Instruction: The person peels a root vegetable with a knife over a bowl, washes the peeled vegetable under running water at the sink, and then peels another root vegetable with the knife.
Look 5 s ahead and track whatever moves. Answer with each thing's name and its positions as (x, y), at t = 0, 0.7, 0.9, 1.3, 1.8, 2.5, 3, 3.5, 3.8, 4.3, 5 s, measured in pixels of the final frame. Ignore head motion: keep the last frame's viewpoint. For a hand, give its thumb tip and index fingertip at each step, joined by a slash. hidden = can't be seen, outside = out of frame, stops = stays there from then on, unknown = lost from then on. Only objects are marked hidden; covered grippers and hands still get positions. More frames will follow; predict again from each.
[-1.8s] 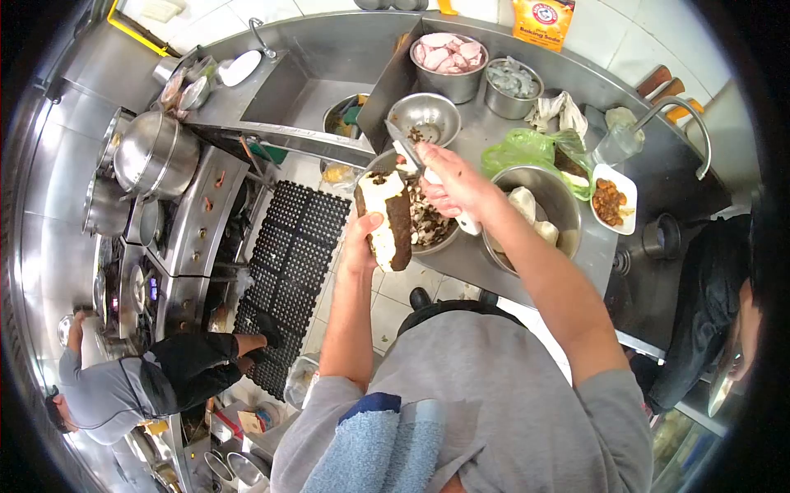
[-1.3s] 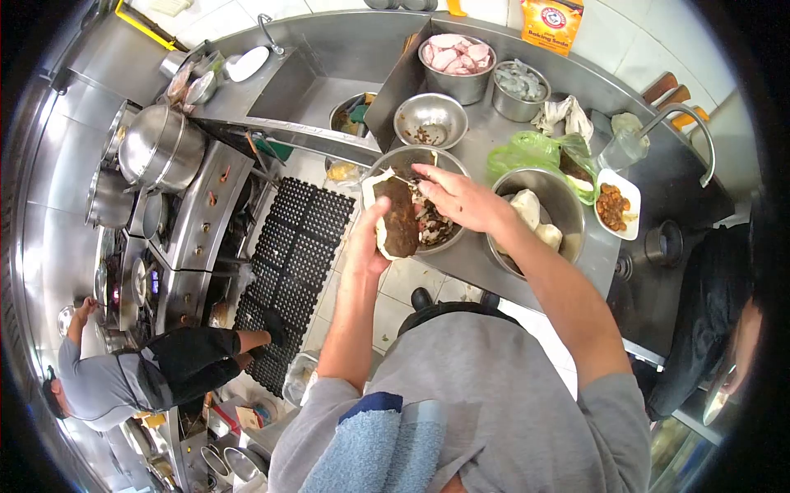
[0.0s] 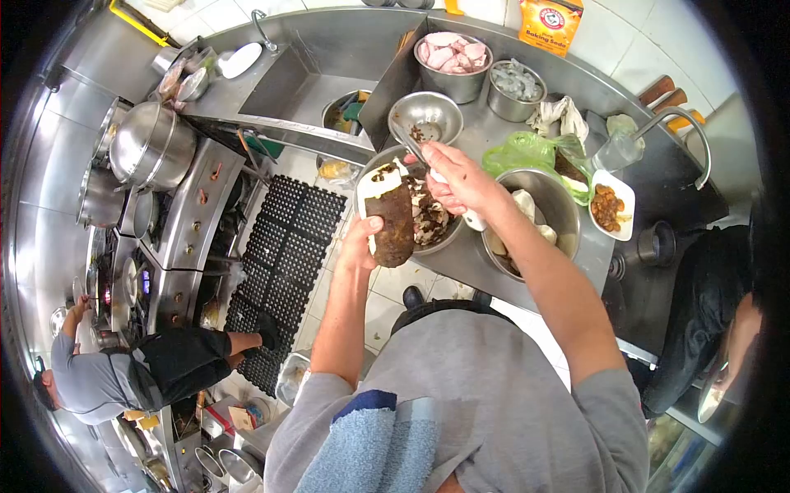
white-handled knife: (431, 170) (418, 192) (407, 186) (414, 178) (419, 181) (405, 179) (434, 186) (420, 195) (409, 198) (428, 184) (406, 199)
left hand: (379, 221)/(398, 190) (405, 219)/(391, 180) (407, 220)/(389, 181) (400, 224)/(387, 184) (380, 222)/(386, 187) (393, 230)/(399, 186) (383, 224)/(393, 189) (380, 224)/(391, 188) (390, 232)/(392, 187) (371, 231)/(384, 188) (374, 231)/(398, 193)
right hand: (425, 149)/(406, 164) (427, 196)/(414, 170) (417, 193)/(407, 169) (411, 174)/(402, 165) (429, 181)/(414, 158) (408, 185)/(394, 166) (427, 176)/(419, 170) (431, 199)/(409, 171) (422, 199)/(403, 178) (416, 166)/(399, 171) (415, 198)/(398, 182)

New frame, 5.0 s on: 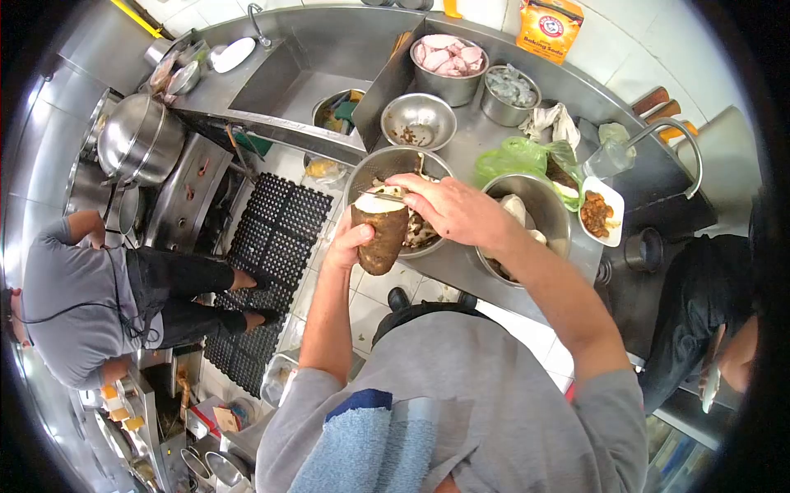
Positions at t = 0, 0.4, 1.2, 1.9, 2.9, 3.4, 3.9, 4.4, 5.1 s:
brown-skinned root vegetable: (380, 228) (381, 222) (380, 203) (381, 201) (392, 205) (383, 207) (369, 197) (364, 188) (369, 196)
white-handled knife: (401, 201) (429, 193) (401, 197) (422, 181) (410, 188) (434, 195) (415, 185) (394, 206) (405, 209)
left hand: (367, 232)/(391, 194) (380, 239)/(383, 185) (405, 222)/(378, 175) (404, 219)/(371, 172) (409, 223)/(373, 174) (406, 225)/(369, 182) (337, 177)/(368, 168) (333, 170)/(358, 165) (343, 171)/(368, 170)
right hand: (410, 201)/(393, 183) (416, 173)/(398, 178) (412, 199)/(388, 175) (422, 182)/(404, 146) (419, 195)/(399, 172) (422, 177)/(413, 165) (418, 186)/(414, 169) (408, 219)/(395, 183) (414, 211)/(395, 186)

